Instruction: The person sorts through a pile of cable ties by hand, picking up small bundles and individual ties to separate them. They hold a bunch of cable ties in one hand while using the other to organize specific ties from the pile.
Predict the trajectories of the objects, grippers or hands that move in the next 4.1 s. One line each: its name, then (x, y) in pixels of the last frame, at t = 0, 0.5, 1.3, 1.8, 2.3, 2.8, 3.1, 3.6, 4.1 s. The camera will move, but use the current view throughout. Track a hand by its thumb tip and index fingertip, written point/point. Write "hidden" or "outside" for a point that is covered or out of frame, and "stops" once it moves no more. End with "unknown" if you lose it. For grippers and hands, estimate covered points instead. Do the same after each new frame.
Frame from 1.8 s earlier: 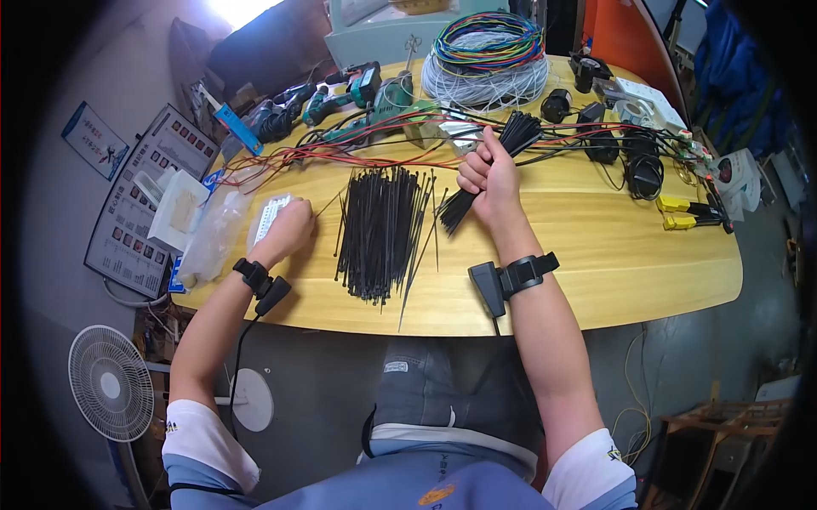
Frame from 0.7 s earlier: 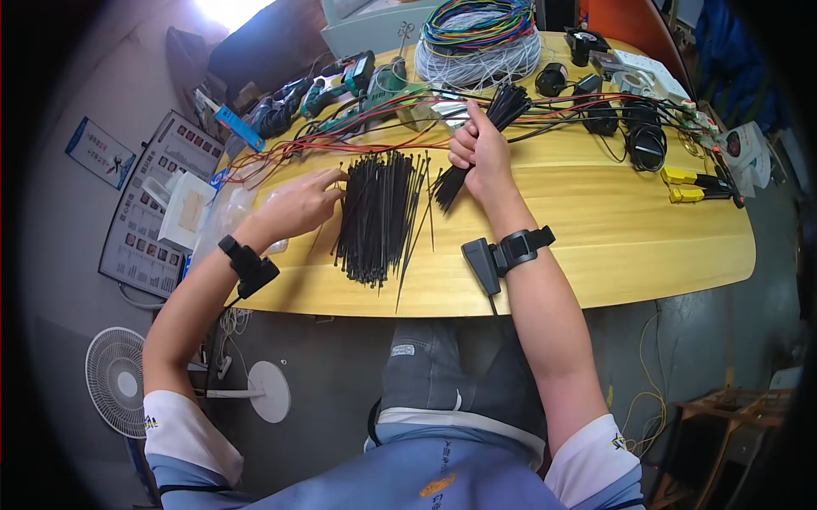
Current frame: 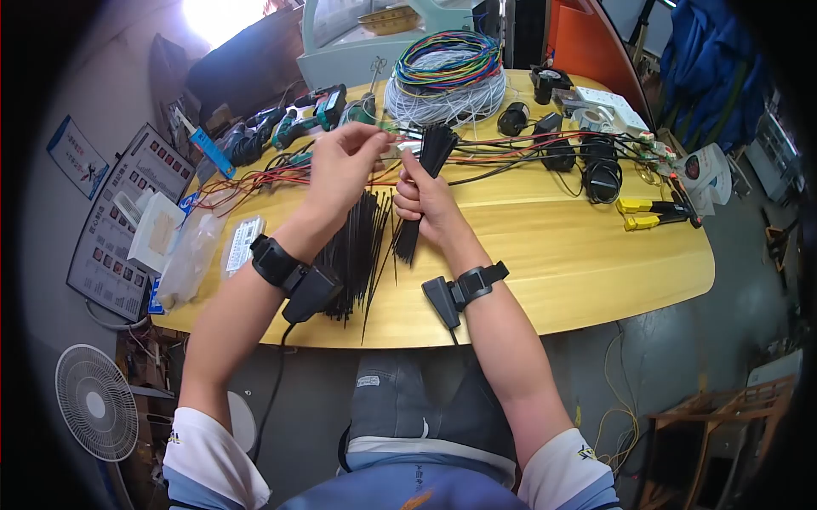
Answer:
thick bundle of black cable ties: (420, 194) (415, 193) (408, 203) (417, 197) (415, 200) (406, 204) (401, 206) (403, 207) (410, 204)
single black cable tie: hidden hidden hidden hidden (309, 254) (351, 237) (390, 224) (389, 232) hidden
left hand: (384, 134)/(387, 133) (408, 151)/(405, 150) (407, 162)/(401, 163) (323, 220)/(312, 227) (311, 254)/(301, 263) (301, 198)/(303, 193) (369, 195)/(376, 185) (378, 179)/(389, 167) (321, 210)/(322, 202)
right hand: (408, 150)/(406, 178) (406, 150)/(400, 184) (384, 166)/(401, 196) (393, 161)/(416, 187) (392, 164)/(413, 189) (389, 163)/(403, 193) (389, 164)/(385, 194) (385, 167)/(398, 203) (391, 167)/(417, 196)

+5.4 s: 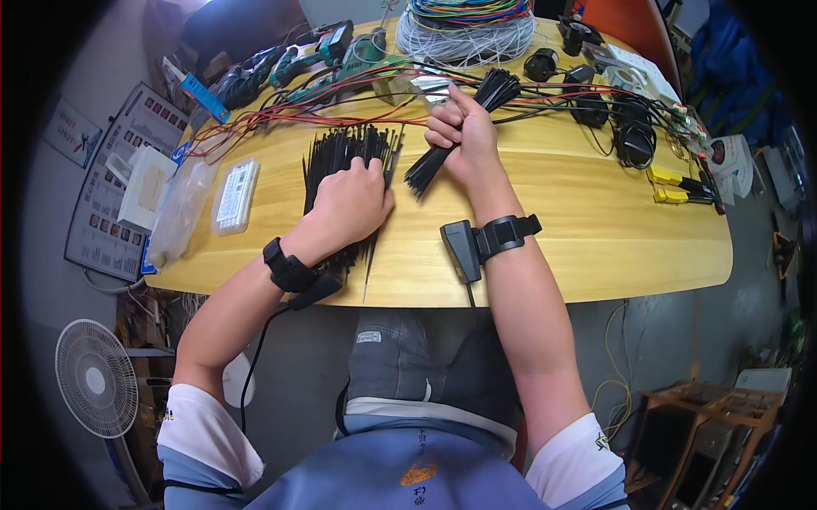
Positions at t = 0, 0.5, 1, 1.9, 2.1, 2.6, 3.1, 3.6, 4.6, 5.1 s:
thick bundle of black cable ties: (460, 133) (468, 130) (467, 132) (433, 141) (432, 139) (463, 127) (433, 134) (421, 132) (444, 123) (436, 125)
thin bundle of black cable ties: hidden hidden (315, 157) (284, 134) (310, 137) (389, 161) (367, 155) (369, 152) (374, 153) (366, 149)
left hand: (393, 193)/(367, 179) (358, 184)/(342, 180) (320, 154)/(310, 159) (294, 113)/(304, 126) (321, 120)/(329, 135) (398, 154)/(402, 172) (372, 143)/(378, 159) (375, 144)/(385, 156) (381, 147)/(392, 157) (374, 141)/(385, 150)
right hand: (454, 85)/(465, 115) (461, 84)/(473, 113) (465, 84)/(472, 112) (408, 101)/(393, 115) (410, 97)/(393, 111) (459, 76)/(449, 87) (424, 89)/(417, 100) (399, 106)/(411, 115) (427, 85)/(423, 96) (419, 89)/(417, 99)

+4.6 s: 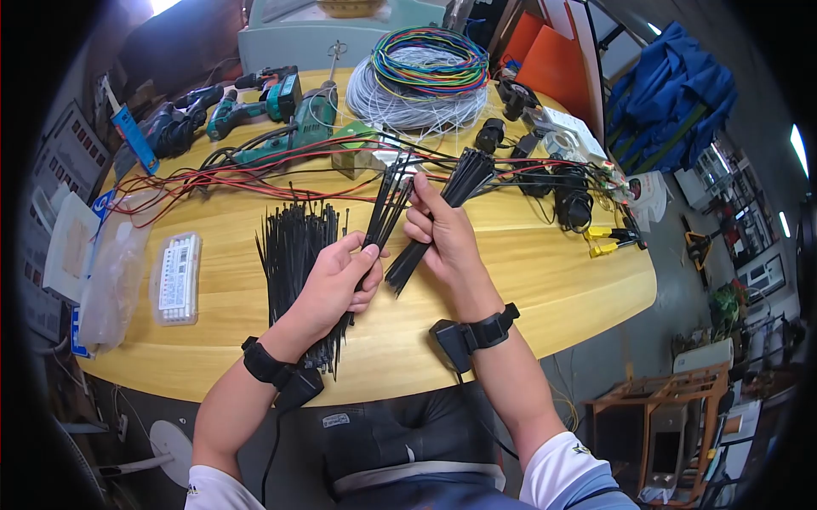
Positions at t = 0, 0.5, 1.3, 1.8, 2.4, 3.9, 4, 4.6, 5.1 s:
thick bundle of black cable ties: (437, 221) (430, 223) (420, 226) (428, 224) (429, 223) (419, 226) (420, 227) (452, 216) (452, 214)
left hand: (377, 247)/(386, 256) (369, 239)/(378, 249) (367, 237)/(374, 246) (368, 237)/(382, 245) (369, 238)/(383, 245) (362, 234)/(372, 242) (363, 233)/(370, 243) (372, 243)/(384, 249) (371, 240)/(381, 246)
right hand: (421, 178)/(415, 188) (415, 183)/(409, 192) (390, 200)/(404, 209) (399, 190)/(402, 198) (399, 193)/(411, 206) (383, 207)/(389, 220) (385, 206)/(391, 218) (429, 178)/(431, 188) (431, 173)/(430, 186)

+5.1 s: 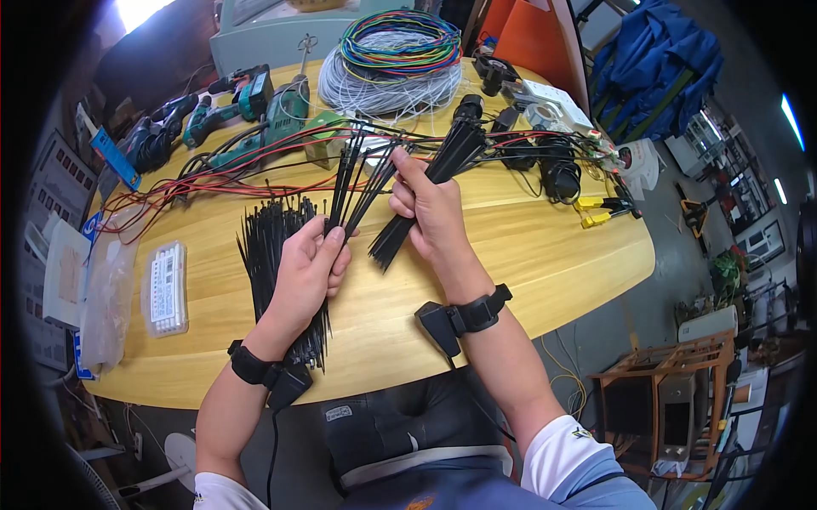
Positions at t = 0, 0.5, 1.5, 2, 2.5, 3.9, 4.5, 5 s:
thick bundle of black cable ties: (425, 194) (423, 193) (417, 194) (416, 194) (406, 200) (412, 196) (418, 194) (420, 193)
thin bundle of black cable ties: (334, 235) (336, 236) (351, 250) (341, 243) (342, 245) (340, 245) (344, 241) (344, 238)
left hand: (343, 229)/(355, 234) (346, 232)/(358, 237) (354, 240)/(369, 252) (348, 235)/(366, 244) (346, 235)/(366, 240) stops
right hand: (399, 154)/(400, 167) (398, 154)/(383, 161) (377, 169)/(390, 189) (379, 168)/(385, 186) (367, 177)/(380, 198) (372, 172)/(389, 193) (386, 163)/(391, 181) (388, 161)/(392, 178)

